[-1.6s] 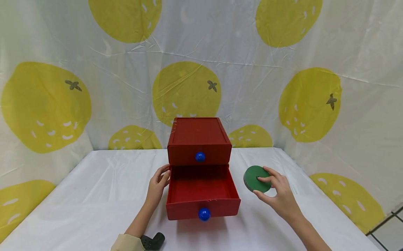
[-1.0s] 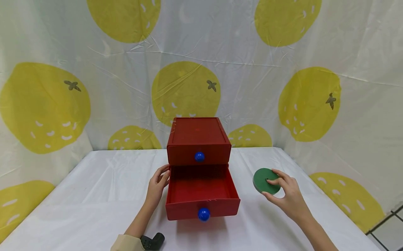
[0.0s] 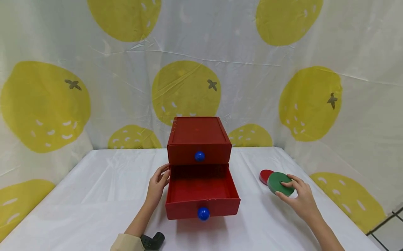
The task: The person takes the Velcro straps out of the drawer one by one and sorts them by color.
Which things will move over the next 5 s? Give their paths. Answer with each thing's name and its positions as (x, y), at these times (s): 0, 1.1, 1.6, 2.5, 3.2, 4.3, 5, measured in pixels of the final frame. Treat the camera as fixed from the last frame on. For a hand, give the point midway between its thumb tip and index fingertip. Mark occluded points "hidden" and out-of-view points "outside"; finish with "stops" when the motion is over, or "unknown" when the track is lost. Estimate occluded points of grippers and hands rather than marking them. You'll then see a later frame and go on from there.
green Velcro strap roll: (280, 184) (280, 187) (280, 188) (282, 192) stops
right hand: (284, 190) (285, 192) (284, 193) (285, 197) (285, 197) (284, 184) (275, 179)

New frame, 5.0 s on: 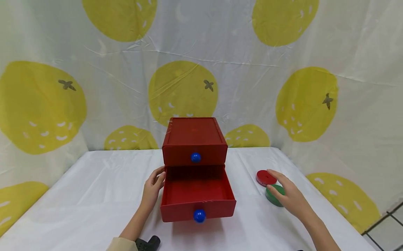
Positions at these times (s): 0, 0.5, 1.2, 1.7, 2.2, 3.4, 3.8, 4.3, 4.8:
right hand: (272, 180) (266, 181) (255, 185) (246, 187) (235, 196) (219, 227) (219, 225) (218, 221) (216, 217)

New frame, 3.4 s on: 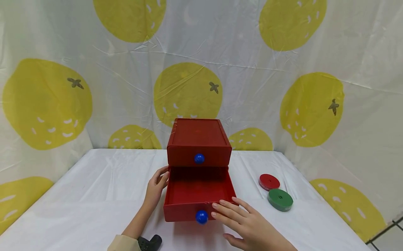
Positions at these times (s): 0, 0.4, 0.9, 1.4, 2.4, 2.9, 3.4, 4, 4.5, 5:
red drawer with blue knob: (201, 206) (201, 206) (201, 204) (201, 200) (200, 196) (200, 196) (199, 190) (199, 183) (199, 177) (198, 176)
right hand: (221, 228) (222, 226) (221, 223) (219, 218) (218, 212) (217, 211) (215, 204) (213, 196) (211, 190) (211, 185)

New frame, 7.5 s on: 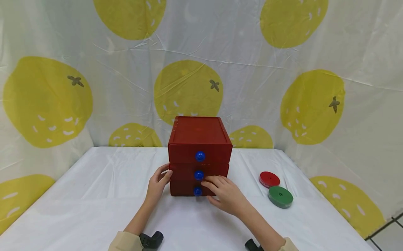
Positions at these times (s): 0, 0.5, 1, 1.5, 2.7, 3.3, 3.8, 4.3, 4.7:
right hand: (208, 192) (207, 194) (203, 195) (201, 197) (200, 200) (200, 198) (200, 197) (199, 200) (199, 206)

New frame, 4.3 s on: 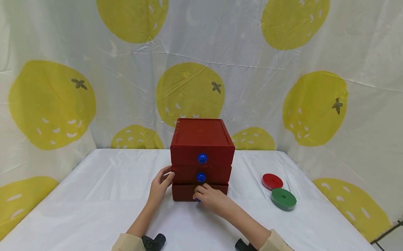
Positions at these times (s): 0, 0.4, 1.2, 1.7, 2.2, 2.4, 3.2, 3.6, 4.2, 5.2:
red drawer with blue knob: (200, 192) (200, 195) (200, 203) (201, 206) (202, 211) (202, 213) (202, 219) (202, 222) stops
right hand: (202, 202) (201, 208) (202, 219) (203, 224) (204, 232) (204, 235) outside outside outside (198, 248)

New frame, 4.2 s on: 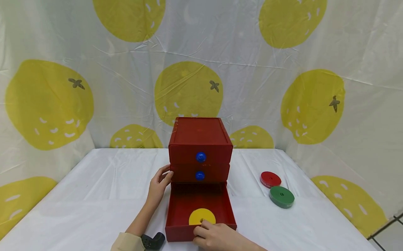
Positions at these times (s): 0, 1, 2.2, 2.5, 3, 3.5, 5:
right hand: outside (197, 246) (199, 218) (201, 224) (202, 224) (203, 225) (201, 220)

